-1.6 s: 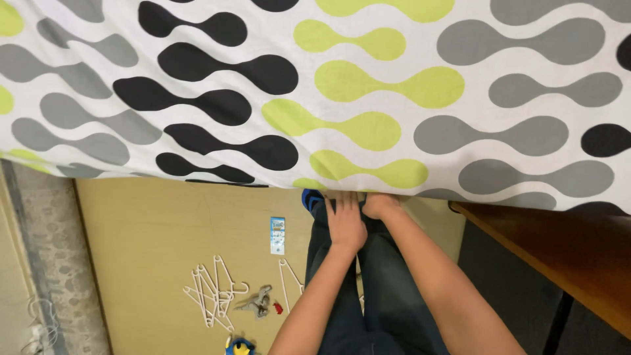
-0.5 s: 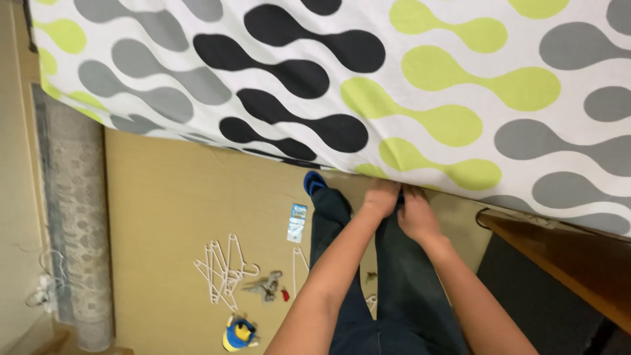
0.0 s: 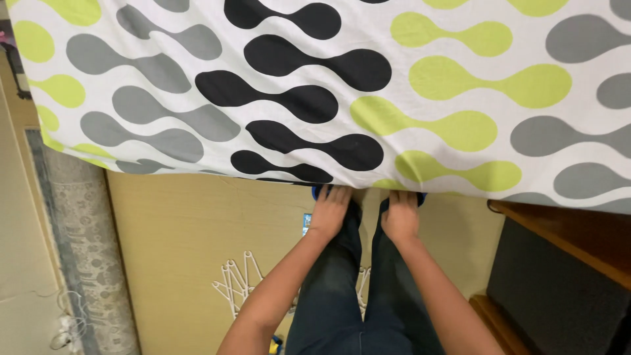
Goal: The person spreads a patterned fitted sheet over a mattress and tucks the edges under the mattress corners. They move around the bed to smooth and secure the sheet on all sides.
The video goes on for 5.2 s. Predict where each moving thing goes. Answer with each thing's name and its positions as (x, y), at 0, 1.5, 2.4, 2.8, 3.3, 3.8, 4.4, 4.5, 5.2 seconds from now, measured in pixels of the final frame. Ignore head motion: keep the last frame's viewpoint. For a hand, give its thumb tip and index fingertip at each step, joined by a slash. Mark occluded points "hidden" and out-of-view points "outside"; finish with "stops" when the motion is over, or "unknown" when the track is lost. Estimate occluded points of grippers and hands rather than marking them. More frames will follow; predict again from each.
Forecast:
patterned fitted sheet: (335, 96) (355, 91) (339, 78) (311, 71) (292, 74) (285, 70) (291, 70) (293, 71) (271, 47)
left hand: (347, 206)/(355, 188) (315, 202)/(323, 179) (311, 194)/(313, 179) (265, 204)/(279, 184) (285, 201)/(292, 178) (185, 158)/(200, 161) (154, 162)/(173, 169) (138, 165)/(154, 166) (68, 135)/(50, 129)
right hand: (389, 211)/(392, 187) (374, 209)/(371, 187) (346, 197)/(357, 177) (316, 203)/(333, 184) (300, 192)/(312, 183) (295, 196)/(311, 179) (311, 201)/(319, 186) (312, 199)/(321, 185) (251, 201)/(258, 188)

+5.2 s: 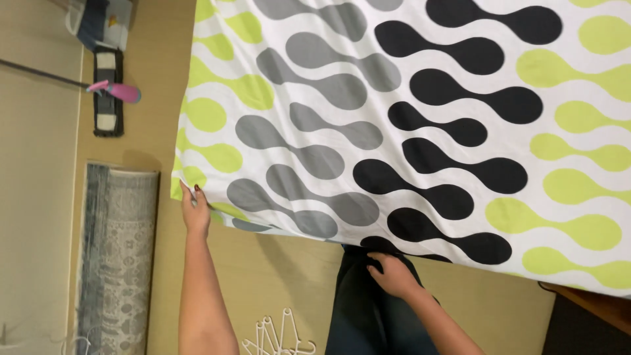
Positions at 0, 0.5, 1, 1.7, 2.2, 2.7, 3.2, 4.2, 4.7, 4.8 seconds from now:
patterned fitted sheet: (409, 133) (423, 111) (389, 126) (361, 132) (358, 127) (363, 120) (375, 132) (407, 144) (415, 138) (416, 142)
left hand: (199, 189)/(181, 181) (187, 174)/(186, 179) (175, 189)/(179, 192) (178, 162)/(176, 172) (171, 172)/(172, 182) (180, 173)/(182, 176) (316, 269)/(319, 264) (388, 262)/(391, 246) (393, 251)/(395, 234) (387, 251)/(390, 237)
right hand: (371, 269)/(372, 255) (352, 263)/(352, 252) (302, 257)/(306, 247) (307, 230)/(303, 227) (313, 228)/(295, 242) (299, 257)/(297, 251) (407, 269)/(410, 249) (417, 266)/(419, 245) stops

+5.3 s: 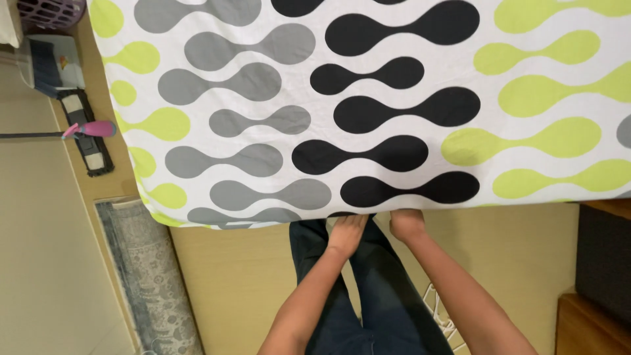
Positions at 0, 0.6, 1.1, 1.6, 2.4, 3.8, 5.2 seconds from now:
patterned fitted sheet: (365, 108) (353, 119) (329, 122) (337, 116) (343, 111) (338, 129) (321, 121)
left hand: (360, 228)/(365, 211) (363, 226)/(366, 215) (284, 237)/(294, 220) (303, 223)/(303, 212) (293, 238)/(291, 214) (300, 231)/(289, 211) (286, 247)/(281, 220)
right hand: (396, 221)/(392, 203) (366, 238)/(370, 219) (336, 228)/(338, 211) (326, 215)/(334, 192) (319, 230)/(311, 213) (377, 231)/(378, 208) (309, 264)/(307, 240)

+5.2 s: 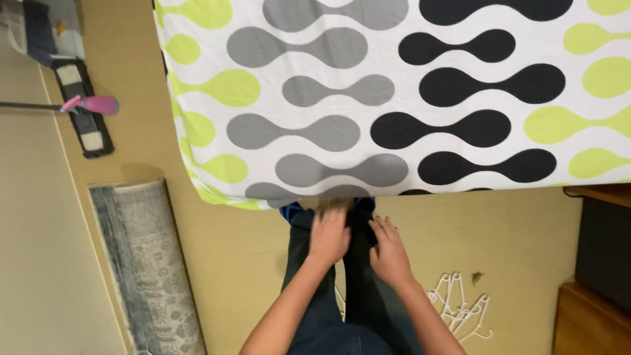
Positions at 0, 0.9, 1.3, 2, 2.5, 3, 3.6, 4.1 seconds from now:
patterned fitted sheet: (394, 99) (363, 97) (374, 90) (343, 99) (348, 98) (339, 106) (296, 97) (312, 112)
left hand: (344, 229)/(340, 201) (283, 202)/(280, 185) (279, 204)/(280, 187) (247, 220)/(264, 201) (264, 217)/(271, 197) (268, 214)/(272, 197) (193, 215)/(211, 203) (212, 212)/(221, 197)
right hand: (373, 246)/(371, 222) (318, 210)/(318, 201) (301, 216)/(304, 201) (281, 212)/(291, 194) (278, 194)/(293, 181) (284, 212)/(293, 199) (217, 218)/(220, 197) (221, 198)/(230, 187)

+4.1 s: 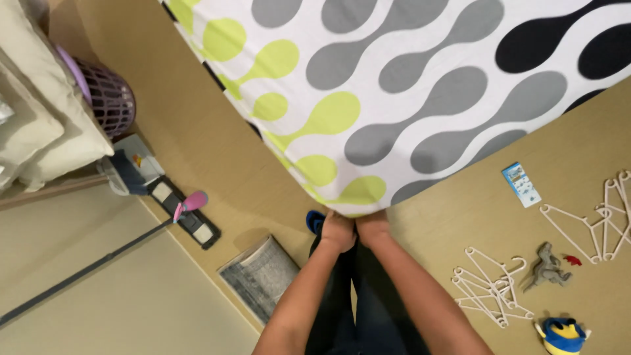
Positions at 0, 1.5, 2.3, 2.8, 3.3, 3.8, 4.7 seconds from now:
patterned fitted sheet: (394, 87) (413, 44) (365, 59) (357, 80) (355, 70) (311, 30) outside
left hand: (355, 233)/(352, 215) (400, 217)/(394, 193) (303, 216)/(311, 192) (291, 184)/(304, 170) (298, 177)/(306, 161) (257, 140)/(263, 125) (194, 43)/(204, 58)
right hand: (357, 215)/(356, 202) (417, 198)/(417, 168) (326, 235)/(332, 217) (306, 206)/(322, 192) (304, 205)/(314, 178) (309, 200)/(319, 192) (333, 207)/(326, 191)

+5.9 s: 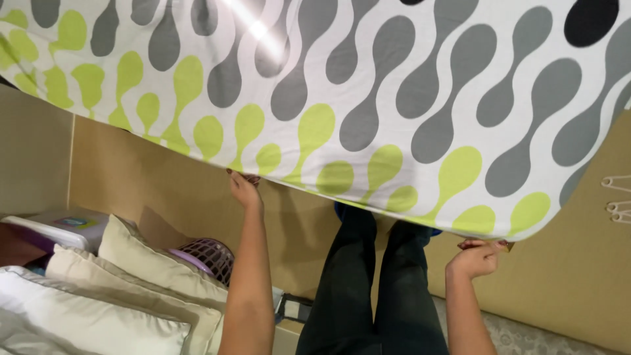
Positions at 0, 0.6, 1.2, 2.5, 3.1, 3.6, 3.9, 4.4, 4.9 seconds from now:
patterned fitted sheet: (335, 104) (347, 113) (342, 107) (343, 99) (339, 92) (320, 85) (323, 87) (329, 81) (328, 84)
left hand: (234, 174)/(249, 175) (355, 214)/(352, 201) (365, 211)/(362, 192) (382, 219)/(377, 201) (383, 212)/(380, 196) (302, 192)/(304, 189) (268, 158)/(262, 172) (270, 170)/(272, 176) (304, 193)/(309, 186)
right hand: (500, 244)/(478, 240) (424, 238)/(430, 225) (414, 236)/(421, 219) (459, 252)/(462, 236) (453, 248)/(457, 232) (443, 228)/(438, 224) (452, 218)/(427, 210) (456, 232)/(439, 234) (522, 240)/(500, 236)

